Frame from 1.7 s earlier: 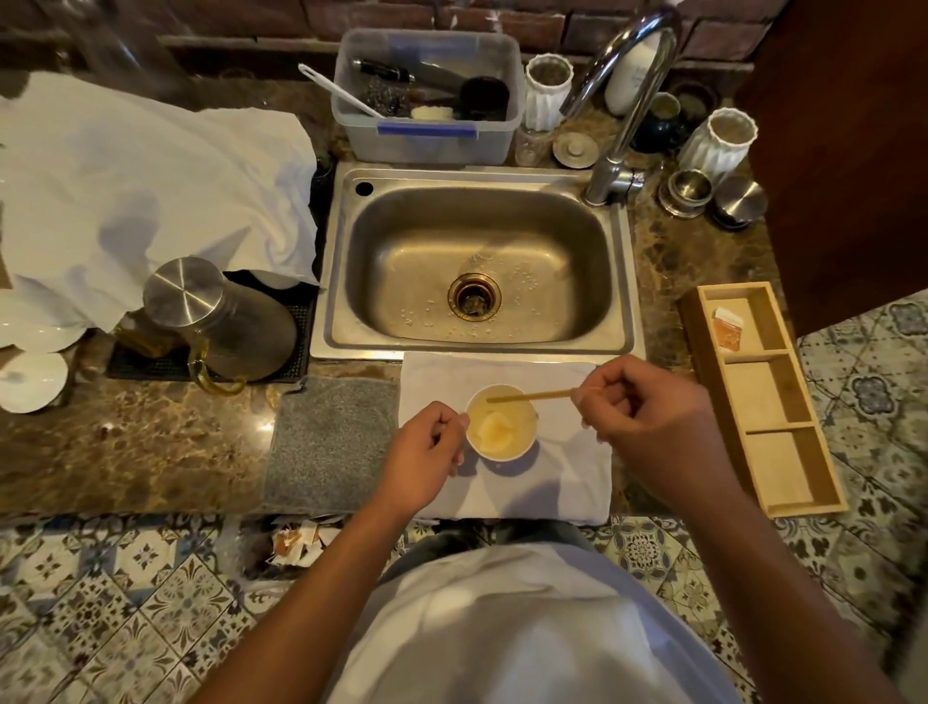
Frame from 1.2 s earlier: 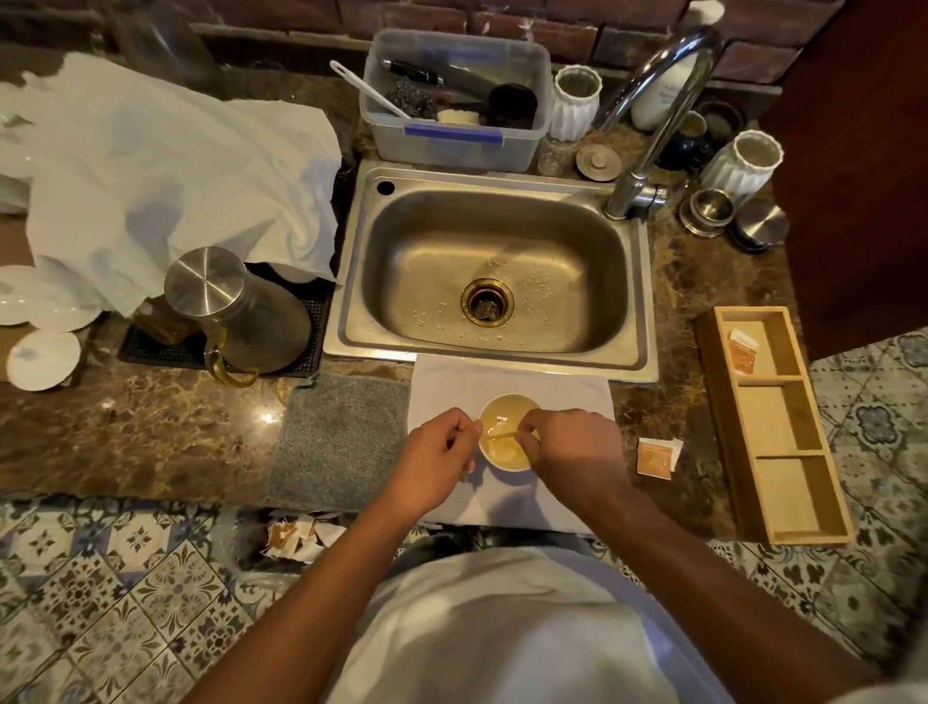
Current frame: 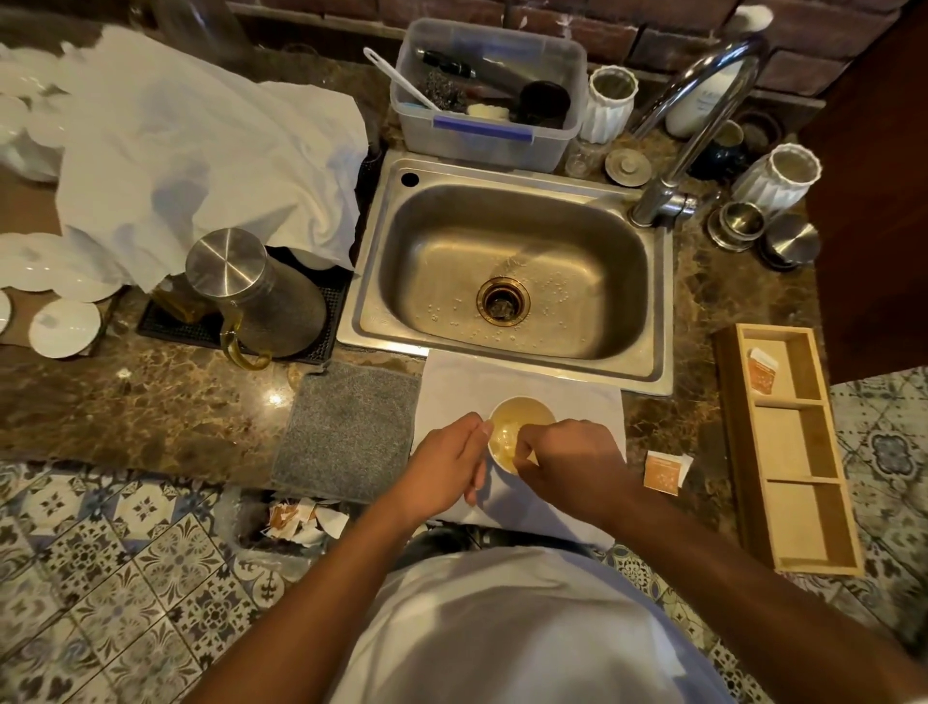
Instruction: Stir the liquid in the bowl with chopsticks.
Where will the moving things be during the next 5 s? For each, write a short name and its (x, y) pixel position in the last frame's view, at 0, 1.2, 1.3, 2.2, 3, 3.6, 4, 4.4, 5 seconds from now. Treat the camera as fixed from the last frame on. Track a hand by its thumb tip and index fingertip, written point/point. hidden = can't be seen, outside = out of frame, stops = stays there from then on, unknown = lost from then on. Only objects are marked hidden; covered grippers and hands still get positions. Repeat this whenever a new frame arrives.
wooden stir stick: hidden (528, 430) (529, 433) (504, 436) (521, 432) (533, 428) (531, 425) (528, 422) (533, 429)
right hand: (520, 463)/(530, 451) (528, 418)/(535, 422) (532, 429)/(540, 435) (507, 422)/(515, 416) (511, 434)/(520, 406) (543, 425)/(553, 433) (518, 427)/(526, 427) (531, 406)/(540, 395) (536, 420)/(543, 397)

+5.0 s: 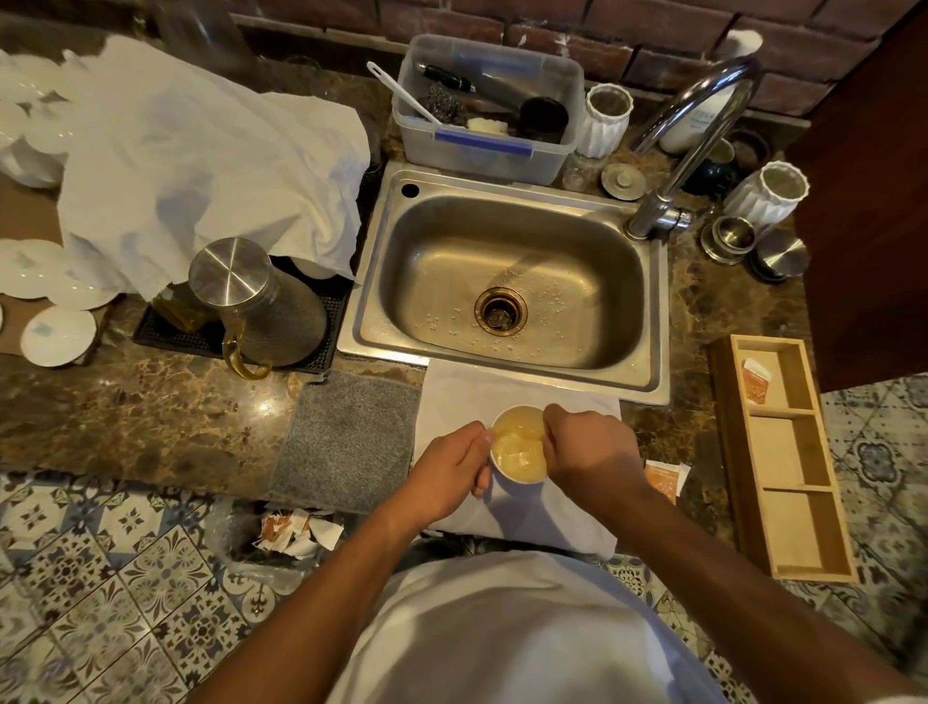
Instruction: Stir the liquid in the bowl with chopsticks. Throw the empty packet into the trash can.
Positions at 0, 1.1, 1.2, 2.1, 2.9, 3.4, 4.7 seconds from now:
wooden stir stick: (535, 438) (524, 452) (536, 433) (576, 462) (635, 451) (592, 473) (600, 475)
right hand: (539, 429)/(545, 407) (539, 431)/(545, 431) (545, 420)/(552, 417) (619, 455)/(631, 480) (654, 471)/(651, 509) (601, 495)/(591, 519) (613, 493)/(606, 503)

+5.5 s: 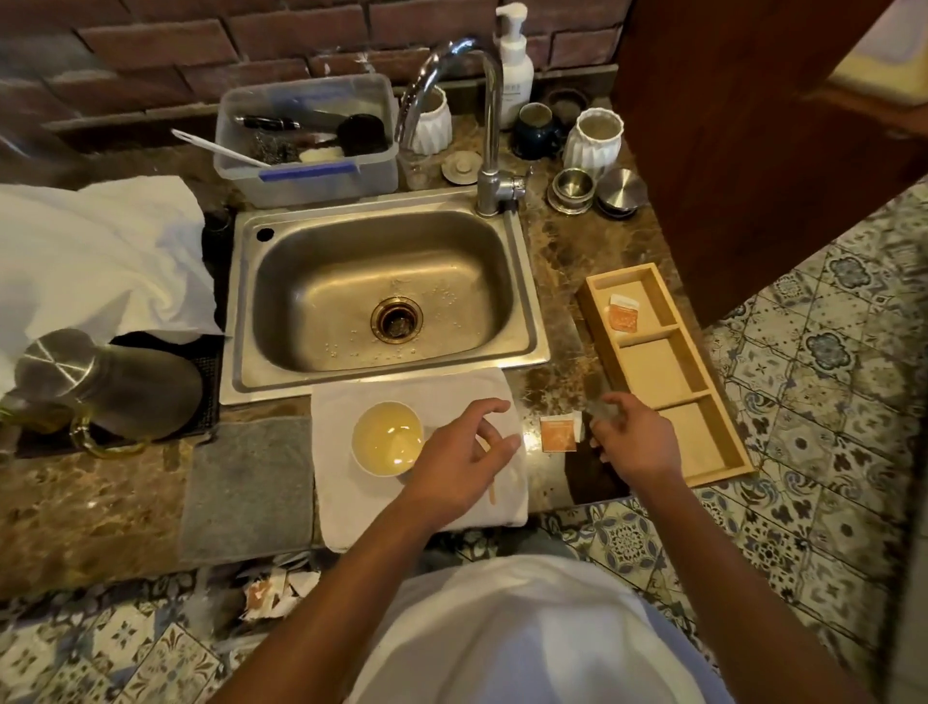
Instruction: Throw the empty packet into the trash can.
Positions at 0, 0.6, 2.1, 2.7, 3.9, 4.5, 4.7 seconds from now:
empty orange and white packet: (558, 433) (558, 433) (560, 436) (557, 417) (343, 468) outside outside
torn white packet strip: (579, 425) (579, 425) (577, 429) (582, 395) (408, 440) (176, 657) (150, 659)
left hand: (517, 434)/(510, 403) (545, 429)/(532, 404) (548, 432)/(546, 433) (550, 417)/(541, 423) (346, 479)/(356, 504) outside outside
right hand: (597, 419)/(602, 395) (582, 406)/(585, 405) (582, 406)/(582, 412) (589, 377)/(595, 385) (422, 428)/(423, 433) (184, 632)/(198, 638) (148, 637)/(172, 639)

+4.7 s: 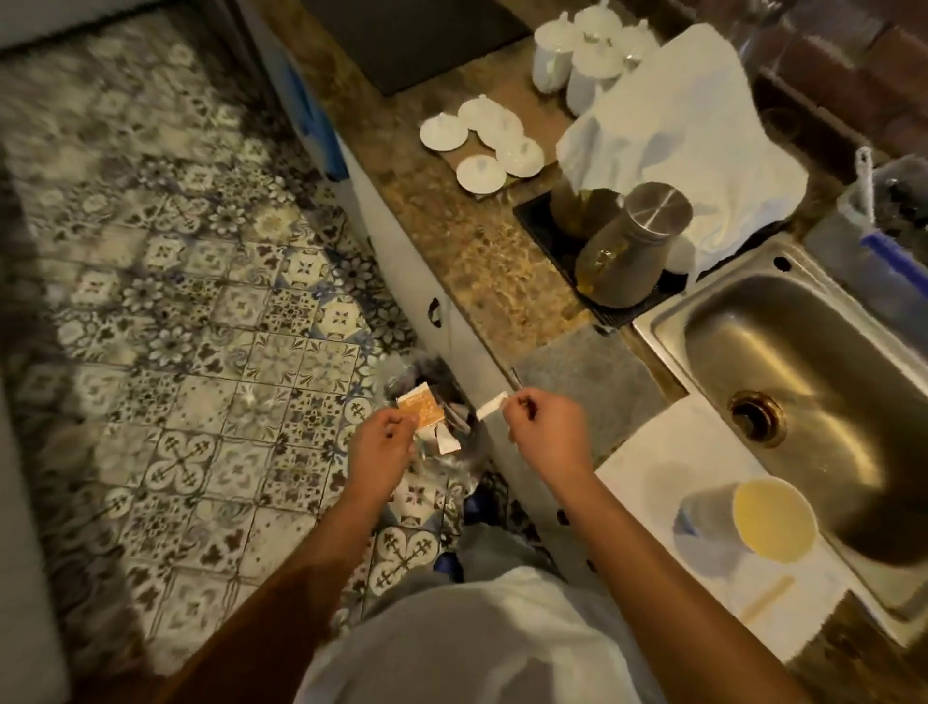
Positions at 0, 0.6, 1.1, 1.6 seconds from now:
empty orange and white packet: (420, 408) (373, 387) (401, 396) (404, 417)
torn white packet strip: (492, 405) (434, 400) (428, 405) (434, 428)
left hand: (415, 412)/(413, 437) (365, 392)/(374, 407) (394, 394)/(394, 406) (403, 419)/(401, 425)
right hand: (508, 396)/(504, 411) (441, 389)/(445, 393) (434, 402)/(438, 410) (436, 417)/(435, 424)

